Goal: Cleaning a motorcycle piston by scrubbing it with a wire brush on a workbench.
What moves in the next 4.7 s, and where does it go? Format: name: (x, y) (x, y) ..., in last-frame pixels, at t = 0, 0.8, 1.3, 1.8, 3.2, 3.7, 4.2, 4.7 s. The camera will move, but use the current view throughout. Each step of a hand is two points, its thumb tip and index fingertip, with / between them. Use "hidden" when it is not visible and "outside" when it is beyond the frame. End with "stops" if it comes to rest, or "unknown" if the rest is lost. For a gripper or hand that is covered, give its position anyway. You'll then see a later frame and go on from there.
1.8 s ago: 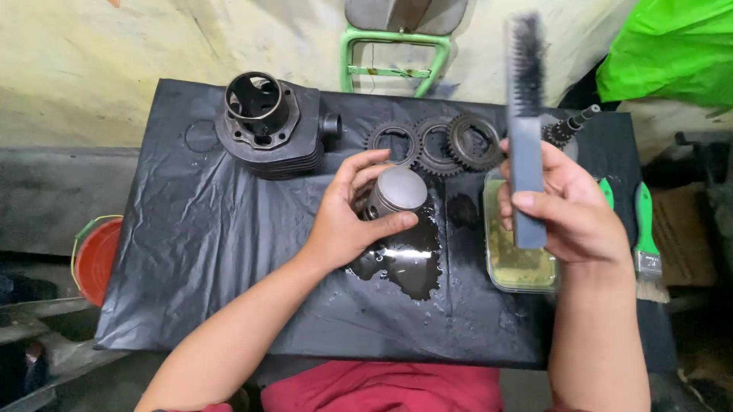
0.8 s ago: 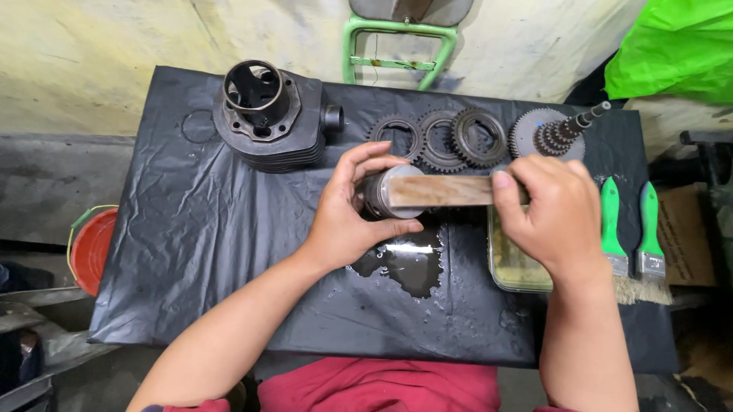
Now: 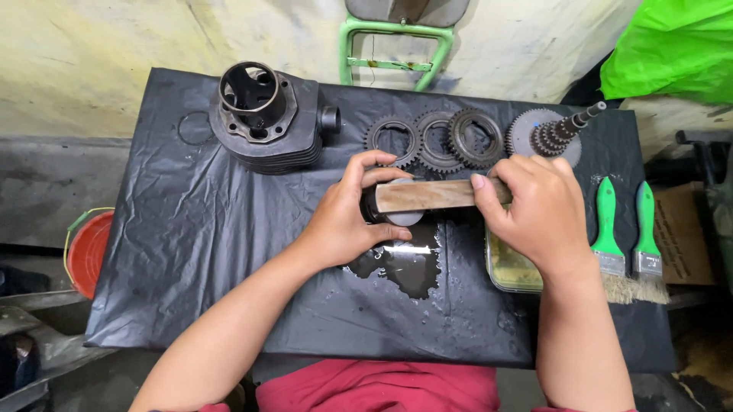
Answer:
left hand: (411, 238)/(394, 159) (406, 238)/(363, 118) (405, 237)/(358, 116) (406, 235)/(359, 115) (402, 238)/(362, 119) (402, 240)/(356, 119) stops
right hand: (478, 179)/(496, 187) (477, 178)/(499, 186) (471, 185)/(506, 207) (471, 183)/(501, 196) (467, 180)/(492, 191) (462, 185)/(487, 194) (482, 176)/(503, 186) (472, 190)/(498, 187)

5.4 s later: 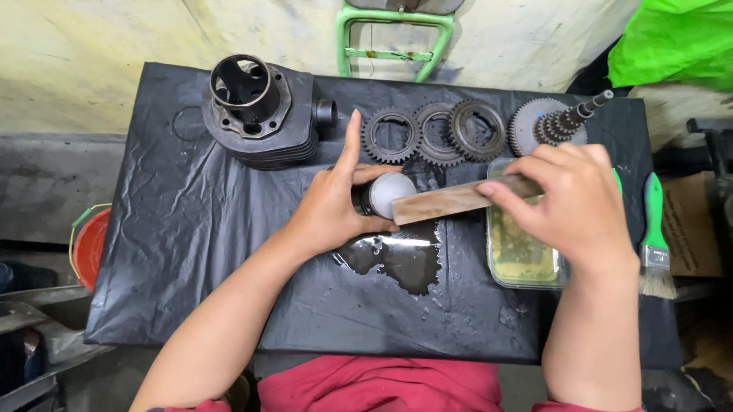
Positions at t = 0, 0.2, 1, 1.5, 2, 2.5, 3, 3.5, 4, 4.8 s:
wooden-handled wire brush: (465, 198) (456, 200) (448, 192) (438, 192) (444, 183) (457, 174) (448, 176) (438, 191) (458, 180) (459, 179)
right hand: (481, 191)/(506, 184) (474, 191)/(497, 180) (467, 179)/(498, 180) (456, 180)/(488, 184) (465, 170)/(494, 180) (479, 162)/(509, 176) (470, 166)/(494, 178) (456, 180)/(487, 184) (478, 169)/(508, 174) (479, 169)/(511, 173)

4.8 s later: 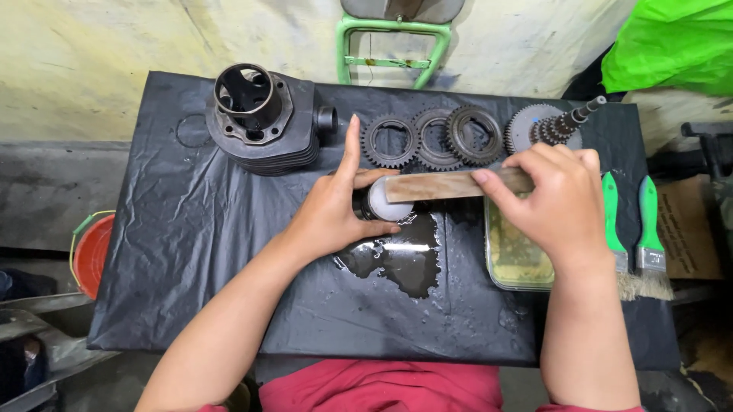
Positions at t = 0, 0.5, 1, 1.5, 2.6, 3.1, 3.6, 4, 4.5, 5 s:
wooden-handled wire brush: (458, 184) (448, 195) (462, 182) (462, 182) (439, 196) (451, 188) (444, 192) (434, 197) (440, 188) (455, 179)
left hand: (400, 232)/(354, 115) (399, 231)/(354, 117) (399, 231)/(367, 126) (392, 220)/(346, 113) (384, 226)/(351, 116) (383, 225)/(374, 126) (382, 229)/(391, 171) (381, 230)/(385, 175) (383, 230)/(383, 181) (380, 230)/(380, 182)
right hand: (478, 174)/(509, 177) (466, 187)/(492, 185) (481, 173)/(511, 177) (484, 171)/(514, 176) (457, 187)/(484, 187) (471, 177)/(499, 183) (463, 183)/(490, 189) (452, 187)/(479, 188) (461, 178)/(490, 183) (472, 168)/(499, 180)

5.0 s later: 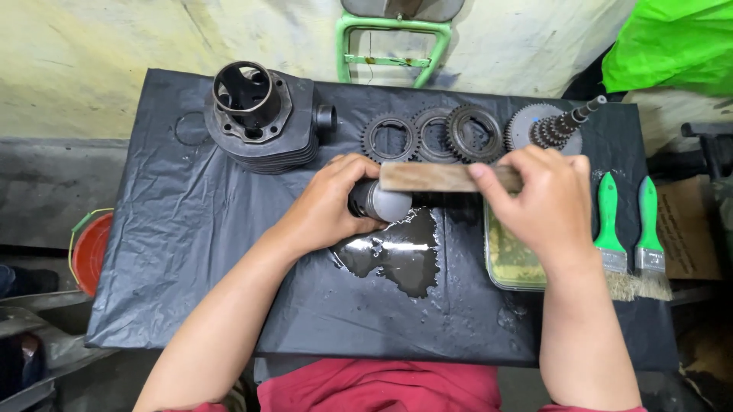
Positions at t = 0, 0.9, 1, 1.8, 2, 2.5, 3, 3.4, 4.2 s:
wooden-handled wire brush: (454, 179) (445, 186) (425, 205) (431, 196) (451, 184) (430, 201) (444, 192) (465, 179) (451, 200)
left hand: (378, 229)/(379, 180) (378, 231)/(380, 178) (380, 225)/(381, 178) (380, 230)/(382, 177) (381, 230)/(383, 178) (388, 222)/(386, 179) (381, 229)/(387, 177) (397, 238)/(396, 164) (396, 240)/(400, 166)
right hand: (471, 167)/(498, 179) (461, 180)/(490, 183) (443, 194)/(472, 191) (449, 184)/(479, 187) (467, 176)/(498, 179) (449, 190)/(479, 191) (464, 181)/(494, 181) (486, 169)/(508, 177) (486, 177)/(505, 202)

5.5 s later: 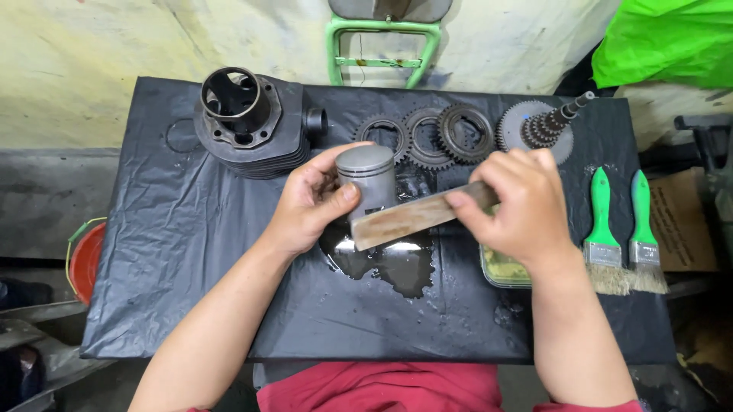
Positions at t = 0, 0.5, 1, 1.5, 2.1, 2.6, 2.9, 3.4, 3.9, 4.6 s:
grey metal piston: (368, 181) (364, 183) (374, 185) (374, 203) (365, 201) (367, 193) (367, 195) (366, 195) (359, 194) (354, 188)
wooden-handled wire brush: (426, 213) (451, 198) (433, 210) (461, 190) (440, 208) (432, 209) (441, 204) (452, 188) (461, 173) (458, 183)
left hand: (357, 189)/(365, 143) (353, 181)/(363, 140) (362, 195)/(379, 146) (355, 199)/(386, 157) (343, 211)/(379, 160) (352, 233)/(365, 149) (348, 239)/(365, 150) (357, 236)/(363, 151) (341, 211)/(363, 152) (335, 225)/(351, 147)
right hand: (446, 198)/(478, 194) (471, 188)/(503, 180) (455, 195)/(487, 188) (484, 179)/(511, 176) (469, 203)/(498, 184) (459, 202)/(487, 185) (470, 196)/(495, 180) (478, 178)/(502, 172) (492, 163)/(525, 168) (493, 173)/(518, 176)

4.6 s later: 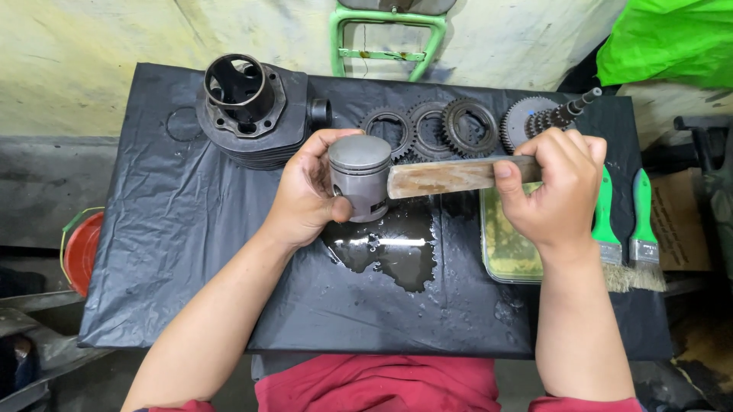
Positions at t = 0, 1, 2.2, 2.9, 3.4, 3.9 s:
wooden-handled wire brush: (464, 175) (456, 167) (432, 188) (448, 172) (438, 180) (454, 168)
left hand: (341, 213)/(357, 136) (327, 147)/(354, 134) (343, 164)/(369, 135) (348, 170)/(356, 130) stops
right hand: (499, 165)/(524, 169) (484, 162)/(510, 161) (458, 177)/(482, 175) (476, 166)/(500, 161) (465, 173)/(489, 171) (481, 162)/(506, 164)

